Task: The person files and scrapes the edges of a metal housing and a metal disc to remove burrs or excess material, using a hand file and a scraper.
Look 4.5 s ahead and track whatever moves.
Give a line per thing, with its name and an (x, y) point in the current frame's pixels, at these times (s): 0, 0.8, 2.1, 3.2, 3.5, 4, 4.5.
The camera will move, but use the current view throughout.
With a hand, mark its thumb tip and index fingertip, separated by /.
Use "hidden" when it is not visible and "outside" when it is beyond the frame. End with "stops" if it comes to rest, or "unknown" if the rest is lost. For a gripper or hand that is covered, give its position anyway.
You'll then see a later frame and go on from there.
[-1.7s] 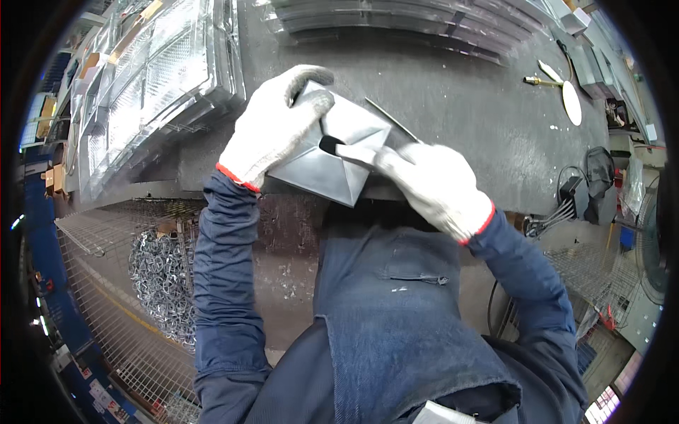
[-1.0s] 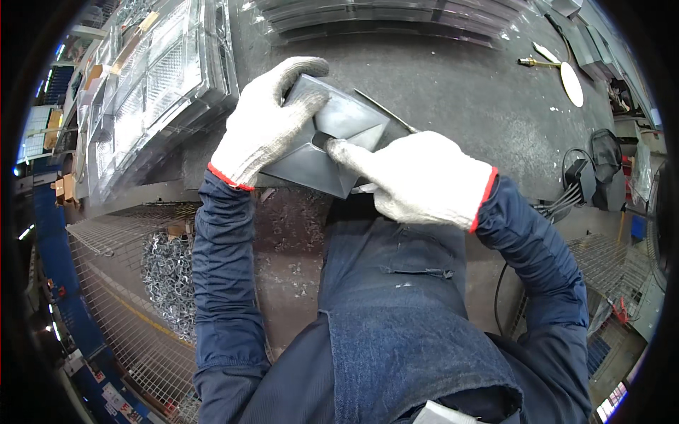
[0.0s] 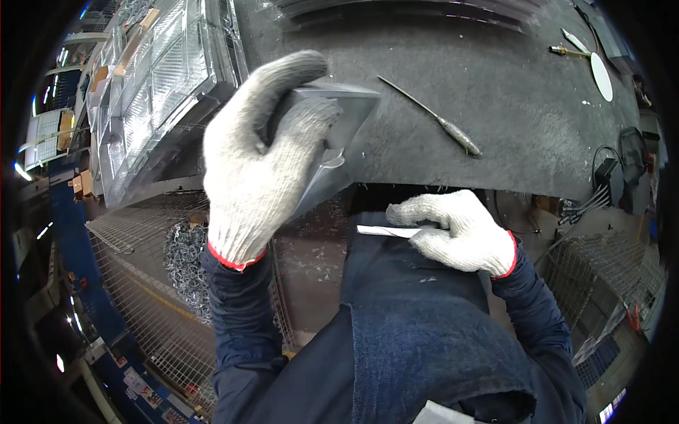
square metal housing: (331, 143) (357, 135) (336, 184) (106, 166) (106, 166) (106, 166) hidden
square metal housing: hidden hidden outside outside outside hidden (301, 113)
white scraper stick: (395, 232) (405, 176) (400, 166) (455, 129) (447, 117) (498, 110) (482, 83)
left hand: (325, 110)/(307, 60) (374, 75)/(370, 46) (373, 101)/(330, 84) (127, 38)/(121, 32) outside unknown
right hand: (416, 239)/(395, 211) (427, 200)/(417, 170) (430, 166)/(429, 152) (469, 148)/(472, 131) (459, 142)/(463, 127) (498, 132)/(504, 120) (489, 105)/(492, 90)

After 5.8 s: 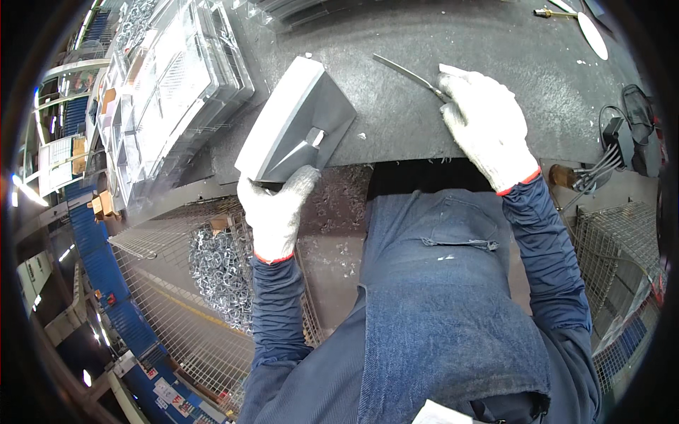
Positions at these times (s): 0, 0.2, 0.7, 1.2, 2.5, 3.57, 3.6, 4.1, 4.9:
square metal housing: (299, 123) (303, 121) (318, 126) (319, 128) (317, 123) (322, 120) (323, 122) (316, 105) (315, 113)
metal hand file: (426, 85) (431, 92) (369, 139) (356, 149) (350, 139) (343, 125) (344, 137) (351, 130) (348, 136)
white scraper stick: (458, 72) (478, 80) stops
left hand: (310, 171)/(268, 144) (323, 169)/(281, 143) (341, 162)/(305, 148) (344, 162)/(313, 149) (341, 156)/(313, 147) (341, 158)/(317, 150) (342, 159)/(316, 150) (322, 167)/(290, 145) (335, 52)/(314, 49)
right hand: (451, 107)/(445, 82) (460, 123)/(449, 99) (408, 169)/(392, 139) (389, 177)/(377, 151) (383, 162)/(362, 134) (372, 157)/(355, 137) (372, 158)/(356, 138) (381, 156)/(363, 130) (384, 171)/(369, 142)

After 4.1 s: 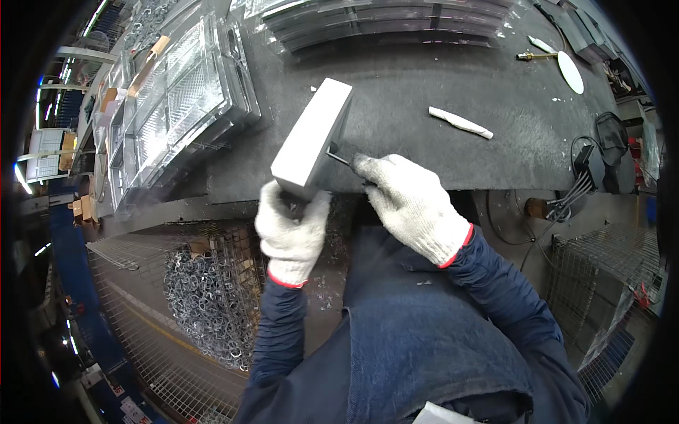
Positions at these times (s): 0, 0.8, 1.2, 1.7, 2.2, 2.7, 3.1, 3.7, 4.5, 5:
square metal housing: (315, 138) (314, 146) (318, 144) (317, 145) (308, 122) (319, 141) (316, 149) (325, 155) (338, 157) (327, 127)
metal hand file: (347, 163) (345, 168) (340, 167) (376, 153) (407, 142) stops
white scraper stick: (462, 123) (462, 123) (462, 123) (462, 123) (462, 123) (372, 153) (339, 152) (348, 158) (340, 185) (342, 147)
left hand: (316, 196)/(288, 173) (340, 91)/(319, 85) (354, 95)/(334, 90) (357, 98)/(337, 95) (313, 73)/(305, 68) (342, 80)/(333, 78) (342, 82)/(331, 80) (357, 94)/(345, 91) (315, 127)/(314, 105) (285, 138)/(276, 110)
right hand: (372, 188)/(359, 164) (375, 202)/(364, 175) (374, 204)/(369, 175) (361, 179)/(356, 157) (427, 156)/(424, 132) (392, 179)/(387, 159) (361, 175)/(357, 158) (358, 165)/(354, 152) (354, 184)/(353, 172) (350, 169)/(352, 158)

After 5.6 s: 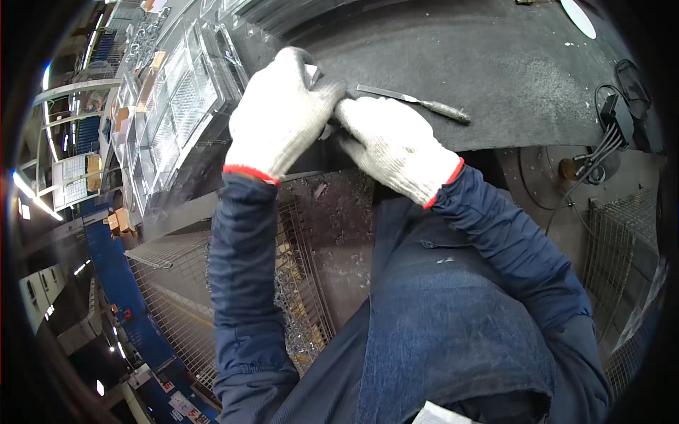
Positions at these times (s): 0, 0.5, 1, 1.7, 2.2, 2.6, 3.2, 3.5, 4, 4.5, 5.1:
square metal housing: (316, 111) (296, 121) (290, 137) (288, 148) (286, 157) (289, 162) (282, 165) (289, 166) (308, 154) (323, 151) (328, 144)
white scraper stick: (331, 128) (313, 148) (326, 154) (330, 148) (308, 155) (313, 164) (311, 165) (323, 166) (332, 149) (323, 146) (318, 143)
left hand: (332, 81)/(300, 61) (274, 120)/(247, 105) (254, 147)/(231, 131) (269, 178)/(238, 158) (293, 194)/(264, 178) (297, 204)/(270, 191) (298, 205)/(268, 193) (300, 212)/(271, 196) (271, 182)/(265, 173) (278, 168)/(286, 159) (280, 159)/(295, 152)
right hand: (338, 134)/(339, 121) (329, 164)/(335, 155) (339, 179)/(345, 165) (344, 165)/(345, 145) (320, 160)/(321, 150) (333, 174)/(326, 161) (323, 180)/(323, 162) (336, 169)/(333, 162) (359, 155)/(356, 143) (355, 160)/(341, 148) (357, 159)/(341, 144)

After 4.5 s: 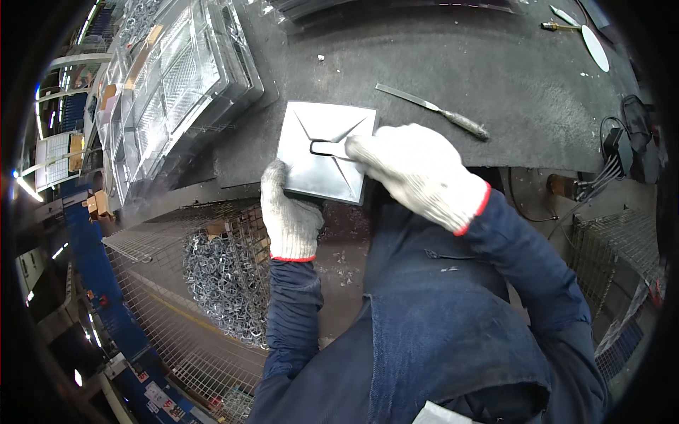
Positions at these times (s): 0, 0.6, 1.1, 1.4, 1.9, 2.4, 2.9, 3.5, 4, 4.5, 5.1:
square metal housing: (325, 151) (332, 144) (310, 148) (298, 142) (330, 136) (334, 135) (338, 134) (359, 115) (97, 99) (146, 85) (138, 77)
white scraper stick: (338, 149) (335, 144) (367, 127) (363, 132) (346, 143) (348, 147) (390, 156) (387, 133) (434, 140) (449, 119) (476, 59)
left hand: (276, 165)/(283, 156) (278, 156)/(293, 149) (256, 185)/(302, 154) (269, 154)/(278, 144) (308, 160)/(329, 146) (343, 170)/(323, 157) (325, 153)/(331, 150) (367, 156)/(357, 143) (117, 115)/(101, 111) (133, 102)/(141, 90) outside
right hand: (368, 166)/(354, 152) (369, 165)/(354, 147) (388, 136)/(382, 118) (384, 143)/(376, 126) (372, 157)/(368, 140) (367, 176)/(365, 156) (408, 172)/(400, 151) (412, 150)/(405, 134) (469, 152)/(456, 138) (478, 131)/(473, 116) (490, 98)/(492, 65)

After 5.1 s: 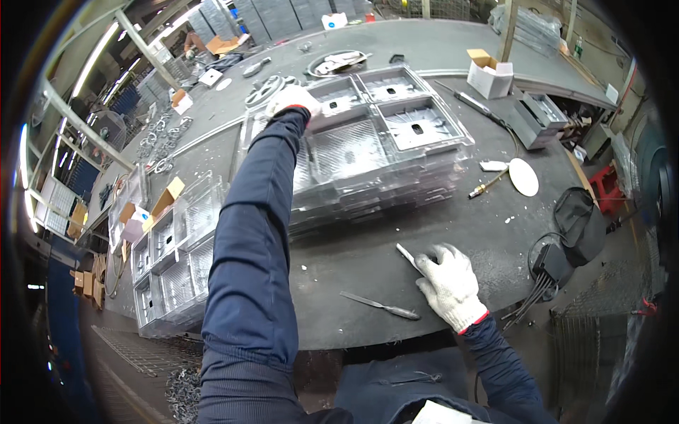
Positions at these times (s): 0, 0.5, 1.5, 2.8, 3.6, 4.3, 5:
square metal housing: (333, 102) (279, 89) (322, 329) (347, 317) stops
metal hand file: (380, 305) (382, 312) (349, 322) (355, 324) (357, 329) (353, 321) (353, 316)
left hand: (316, 109)/(300, 105) (233, 80)/(226, 80) (292, 304)/(292, 299) (342, 328)/(309, 304) (342, 328)/(310, 305) (340, 323)/(305, 300) (342, 326)/(310, 304)
right hand: (423, 283)/(422, 260) (390, 317)/(396, 310) (361, 329)/(360, 316) (372, 345)/(363, 325) (368, 340)/(368, 333) (364, 333)/(365, 330) (361, 332)/(364, 327)

